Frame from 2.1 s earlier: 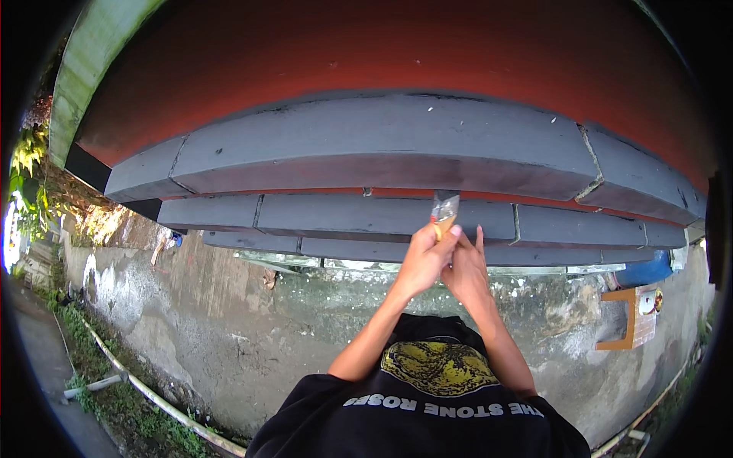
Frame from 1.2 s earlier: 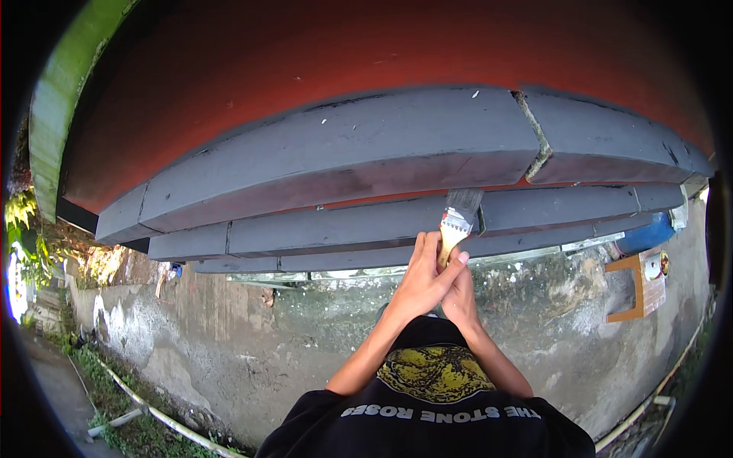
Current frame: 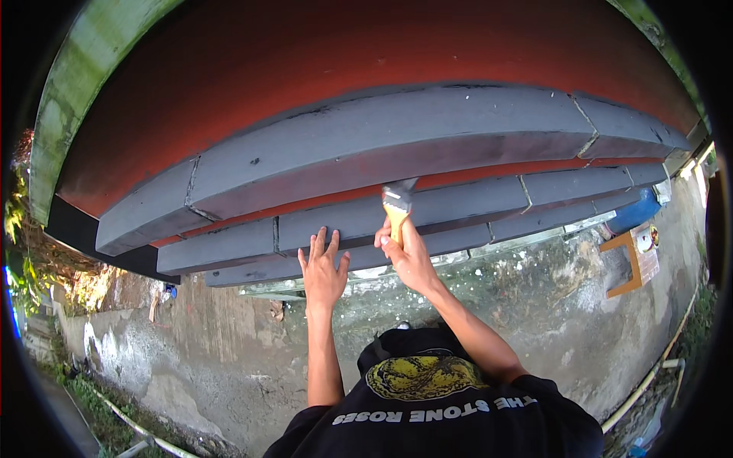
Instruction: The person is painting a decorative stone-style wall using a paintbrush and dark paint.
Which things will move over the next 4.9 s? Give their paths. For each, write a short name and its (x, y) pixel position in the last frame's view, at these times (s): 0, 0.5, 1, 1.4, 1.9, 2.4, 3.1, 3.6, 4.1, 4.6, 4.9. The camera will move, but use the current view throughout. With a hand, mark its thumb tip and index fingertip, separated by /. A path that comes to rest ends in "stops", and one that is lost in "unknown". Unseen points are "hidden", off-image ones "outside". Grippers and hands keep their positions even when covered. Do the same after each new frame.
paintbrush with orange-tipped handle: (396, 213) (400, 204) (315, 244) (309, 215) (301, 213) (319, 209) (396, 211) (402, 211) (283, 220) (321, 220) (364, 232)
left hand: (346, 255)/(334, 234) (346, 252)/(336, 233) (321, 241)/(337, 241) (313, 204)/(325, 215) (302, 200)/(314, 211) (326, 197)/(335, 205) (405, 212)/(406, 223) (410, 210)/(410, 222) (290, 209)/(293, 220) (335, 209)/(339, 219) (376, 228)/(379, 236)
right hand: (388, 235)/(389, 224) (382, 221)/(386, 210) (351, 274)/(341, 252) (415, 210)/(410, 192) (421, 228)/(418, 209) (424, 229)/(419, 211) (426, 232)/(420, 212) (425, 234)/(418, 215) (425, 232)/(419, 212) (425, 232)/(418, 212) (441, 230)/(435, 214)

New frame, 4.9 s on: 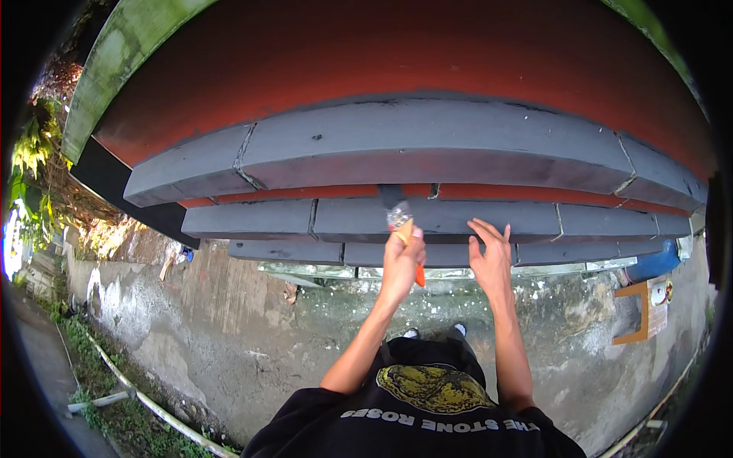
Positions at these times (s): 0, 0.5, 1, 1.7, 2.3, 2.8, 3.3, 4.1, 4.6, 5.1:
paintbrush with orange-tipped handle: (403, 229) (507, 244) (531, 326) (497, 442) (552, 419) (587, 403) (669, 329) (672, 295) (664, 293) (659, 292)
left hand: (415, 227)/(416, 236) (514, 251)/(508, 260) (530, 334)/(522, 325) (489, 328)/(480, 328) (573, 299)/(569, 298) (589, 307)/(587, 307) (612, 292)/(610, 292) (659, 290)/(653, 293) stops
right hand: (475, 242)/(472, 225) (497, 282)/(502, 267) (519, 330)/(518, 320) (492, 437)/(489, 438) (551, 417)/(546, 415) (587, 404)/(583, 404) (668, 336)/(665, 336) (673, 298)/(672, 298) (664, 296)/(664, 292) (659, 295)/(660, 291)

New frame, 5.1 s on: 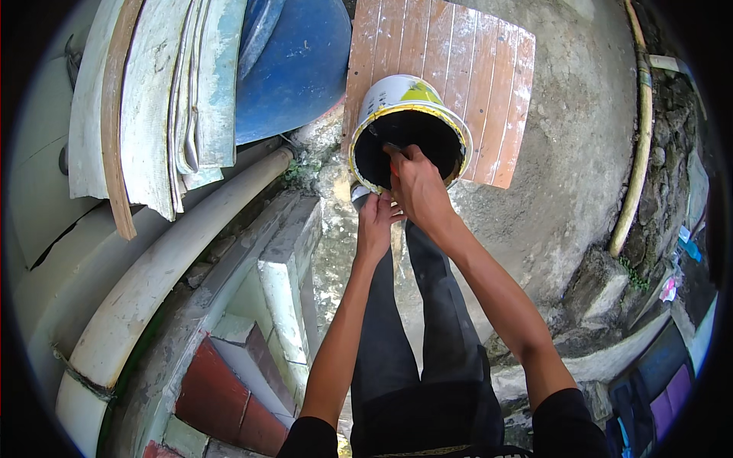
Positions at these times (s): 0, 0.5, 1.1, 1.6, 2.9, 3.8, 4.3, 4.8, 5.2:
paintbrush with orange-tipped handle: (392, 155) (386, 157) (393, 158) (390, 171) (431, 149) (403, 135) (402, 135) (418, 120) (417, 112)
white and yellow paint bucket: (409, 133) (410, 134) (409, 133) (419, 134) (411, 132) (406, 120) (410, 113) (407, 109) (408, 108)
left hand: (384, 191)/(395, 195) (386, 194)/(395, 197) (389, 192)/(398, 194) (398, 196)/(397, 194) (388, 175)/(398, 185) (389, 163)/(397, 176) (386, 153)/(397, 165) stops
right hand: (400, 175)/(390, 146) (393, 178)/(384, 149) (402, 182)/(393, 151) (398, 193)/(393, 170) (449, 165)/(444, 149) (407, 125)/(409, 124) (411, 128)/(411, 124) (433, 104)/(432, 105) (425, 96)/(430, 110)

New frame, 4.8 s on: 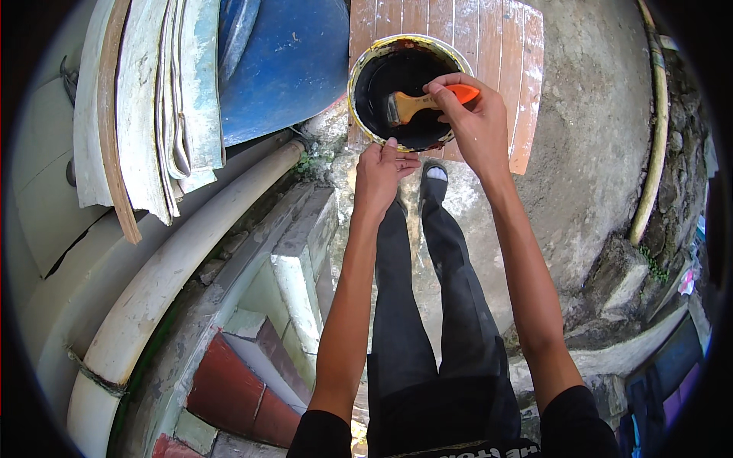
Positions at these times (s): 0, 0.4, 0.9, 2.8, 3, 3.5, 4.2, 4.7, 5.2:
paintbrush with orange-tipped handle: (419, 104) (418, 97) (431, 111) (350, 353) (344, 366) (353, 394) (360, 405) (341, 455) outside
white and yellow paint bucket: (410, 94) (411, 93) (410, 91) hidden hidden hidden hidden hidden outside
left hand: (392, 136)/(404, 150) (391, 135)/(404, 148) (391, 134)/(405, 145) (444, 376)/(449, 371) (437, 387)/(440, 385) (438, 390)/(443, 386) (413, 419)/(415, 417) (405, 419)/(407, 418) outside
right hand: (434, 86)/(434, 88) (424, 79)/(432, 94) (457, 78)/(452, 104) (364, 351)/(358, 350) (353, 366)/(347, 364) (355, 393)/(352, 392) (366, 405)/(363, 404) (345, 456)/(344, 455) outside

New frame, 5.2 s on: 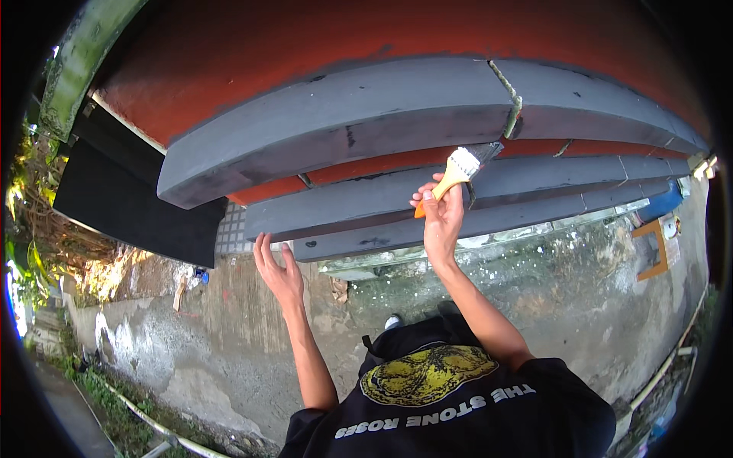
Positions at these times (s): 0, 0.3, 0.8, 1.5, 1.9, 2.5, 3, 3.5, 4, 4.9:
paintbrush with orange-tipped handle: (455, 175) (425, 170) (328, 210) (311, 208) (406, 169) (317, 181) (477, 171) (355, 176) (353, 177) (245, 213)
left hand: (284, 251)/(268, 239) (294, 233)/(282, 219) (289, 236)/(280, 222) (289, 236)/(281, 222) (295, 238)/(281, 222) (294, 236)/(282, 222) (294, 237)/(281, 223) (295, 237)/(282, 222) (294, 237)/(282, 223) (246, 212)/(261, 211)
right hand: (428, 191)/(434, 175) (393, 182)/(407, 165) (320, 232)/(322, 214) (315, 232)/(312, 215) (381, 180)/(390, 165) (342, 200)/(333, 186) (467, 184)/(472, 166) (343, 192)/(344, 177) (333, 196)/(340, 176) (338, 215)/(337, 182)

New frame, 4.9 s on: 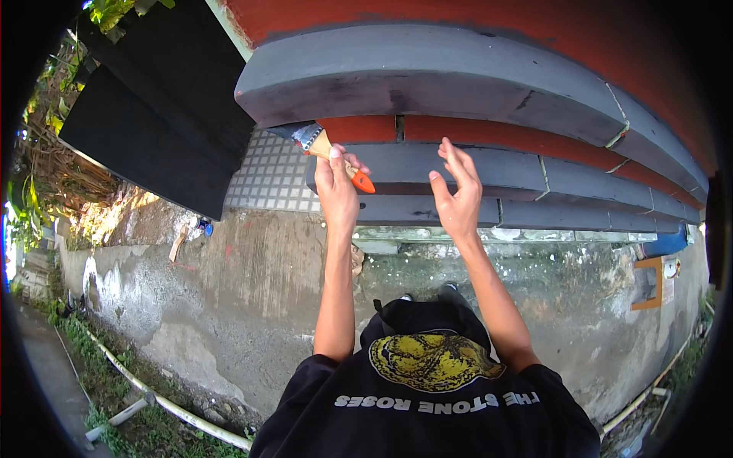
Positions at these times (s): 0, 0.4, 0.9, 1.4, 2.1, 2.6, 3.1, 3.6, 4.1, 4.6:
paintbrush with orange-tipped handle: (326, 151) (367, 164) (393, 164) (425, 155) (412, 162) (472, 171) (516, 183) (464, 133) (491, 134) (525, 146)
left hand: (331, 149)/(346, 152) (378, 167)/(385, 173) (402, 173)/(406, 173) (424, 162)/(425, 166) (424, 164)/(428, 173) (479, 194)/(471, 191) (486, 208)/(478, 185) (380, 179)/(357, 166) (390, 183)/(359, 169) (374, 183)/(360, 171)
right hand: (436, 175)/(445, 141) (475, 179)/(470, 153) (473, 191)/(465, 167) (473, 193)/(464, 167) (473, 199)/(465, 171) (497, 197)/(492, 180) (509, 182)/(501, 173) (461, 127)/(464, 122) (487, 121)/(487, 118) (505, 137)/(507, 132)

